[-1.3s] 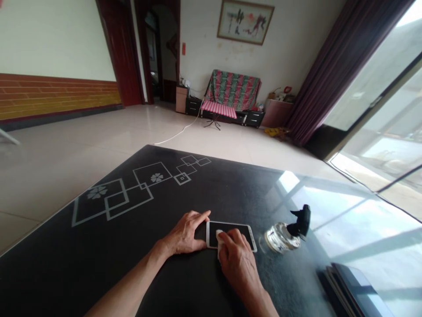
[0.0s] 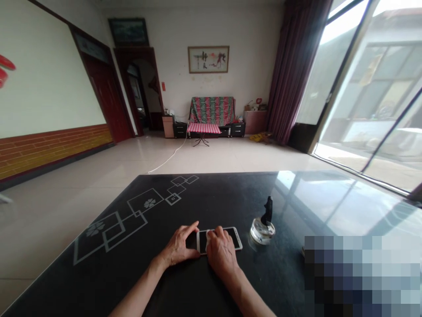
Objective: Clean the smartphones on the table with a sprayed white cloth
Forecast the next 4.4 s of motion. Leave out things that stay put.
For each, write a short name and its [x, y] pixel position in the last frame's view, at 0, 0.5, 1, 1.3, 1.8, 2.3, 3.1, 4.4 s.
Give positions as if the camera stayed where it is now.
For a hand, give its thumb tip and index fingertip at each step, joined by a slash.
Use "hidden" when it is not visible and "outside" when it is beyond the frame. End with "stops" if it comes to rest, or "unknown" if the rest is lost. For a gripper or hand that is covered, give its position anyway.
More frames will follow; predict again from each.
white cloth: [209, 234] [230, 234] [211, 233] [201, 233] [232, 236] [215, 232] [203, 230] [229, 233]
right hand: [212, 242]/[209, 238] [233, 237]/[230, 236] [214, 238]/[211, 234] [204, 240]/[200, 233] [235, 237]/[232, 233] [216, 238]/[213, 234] [208, 237]/[203, 232] [231, 238]/[229, 236]

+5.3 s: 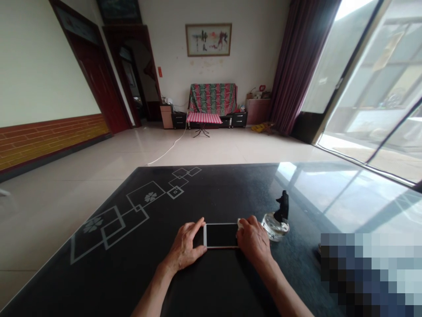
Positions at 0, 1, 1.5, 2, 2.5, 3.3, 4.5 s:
white cloth: [239, 225] [240, 225] [238, 239] [229, 232] [236, 240] [241, 229] [241, 233]
right hand: [242, 228]/[240, 226] [244, 228]/[239, 225] [241, 243]/[235, 237] [234, 237]/[226, 231] [242, 247]/[233, 239] [244, 236]/[241, 233] [245, 233]/[242, 232]

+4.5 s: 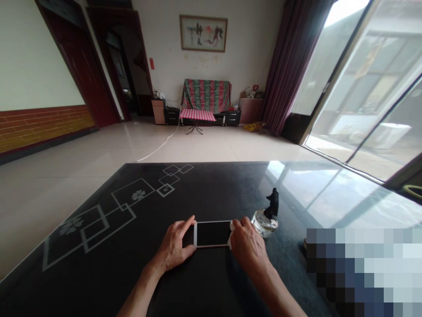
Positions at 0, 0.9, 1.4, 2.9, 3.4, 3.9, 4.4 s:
white cloth: [231, 231] [231, 227] [240, 241] [239, 241] [231, 241] [210, 239] [204, 239]
right hand: [235, 231]/[232, 230] [234, 225]/[231, 224] [245, 243]/[240, 240] [243, 237]/[237, 235] [238, 245]/[229, 244] [219, 245]/[209, 248] [213, 242]/[205, 245]

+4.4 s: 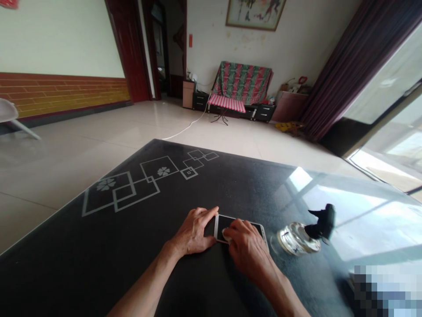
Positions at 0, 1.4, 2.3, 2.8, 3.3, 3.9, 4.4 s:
white cloth: [226, 234] [233, 230] [231, 228] [225, 223] [244, 220] [253, 219] [228, 225]
left hand: [211, 237]/[221, 207] [220, 243]/[226, 212] [216, 241]/[223, 209] [213, 239]/[221, 206] [214, 238]/[221, 206] [215, 241]/[221, 206] [211, 240]/[221, 207]
right hand: [235, 240]/[225, 240] [239, 234]/[230, 228] [238, 227]/[235, 219] [229, 231]/[223, 233] [246, 226]/[241, 227] [254, 224]/[249, 224] [230, 230]/[224, 229]

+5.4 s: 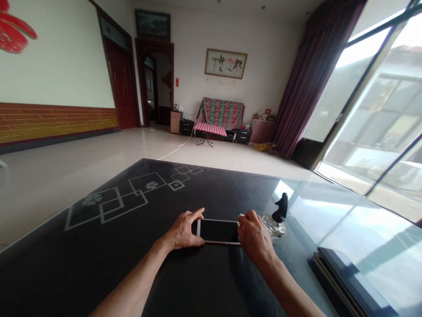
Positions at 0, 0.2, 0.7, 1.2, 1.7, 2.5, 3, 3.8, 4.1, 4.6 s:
white smartphone: [220, 232] [218, 231] [218, 231] [218, 231] [221, 231] [218, 228] [215, 232] [216, 231] [211, 227] [208, 219]
white cloth: [241, 218] [219, 218] [227, 220] [222, 220] [246, 219] [237, 223] [239, 224] [236, 224] [237, 222] [240, 218]
left hand: [201, 242]/[206, 210] [202, 242]/[207, 210] [200, 241]/[206, 209] [201, 241]/[207, 209] [200, 241]/[207, 210] [200, 237]/[206, 213] [189, 242]/[204, 213] [211, 247]/[221, 211] [205, 240]/[217, 211] [201, 230]/[210, 206]
right hand: [241, 223]/[237, 229] [221, 221]/[217, 226] [229, 223]/[226, 228] [226, 223]/[222, 225] [249, 219]/[244, 217] [241, 222]/[237, 218] [243, 222]/[239, 218] [241, 223]/[237, 219] [243, 223]/[239, 218] [248, 218]/[242, 214]

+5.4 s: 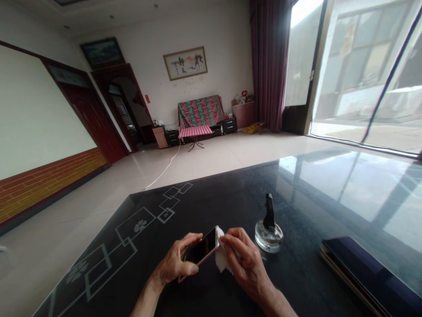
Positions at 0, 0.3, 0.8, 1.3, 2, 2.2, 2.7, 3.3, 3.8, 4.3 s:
white cloth: [222, 250] [224, 249] [219, 245] [220, 241] [221, 240] [216, 245] [220, 240] [218, 242] [218, 241] [222, 241]
left hand: [195, 270]/[204, 237] [196, 271]/[204, 235] [194, 267]/[200, 231] [192, 268]/[200, 232] [192, 267]/[201, 232] [191, 265]/[199, 231] [191, 269]/[200, 234] [193, 265]/[200, 231] [194, 266]/[201, 231] [196, 257]/[194, 227]
right hand: [228, 245]/[220, 241] [230, 243]/[222, 240] [225, 241]/[216, 237] [227, 236]/[219, 232] [228, 236]/[220, 232] [224, 242]/[216, 237] [227, 235]/[220, 231] [226, 240]/[218, 234] [227, 238]/[219, 231] [228, 236]/[221, 231]

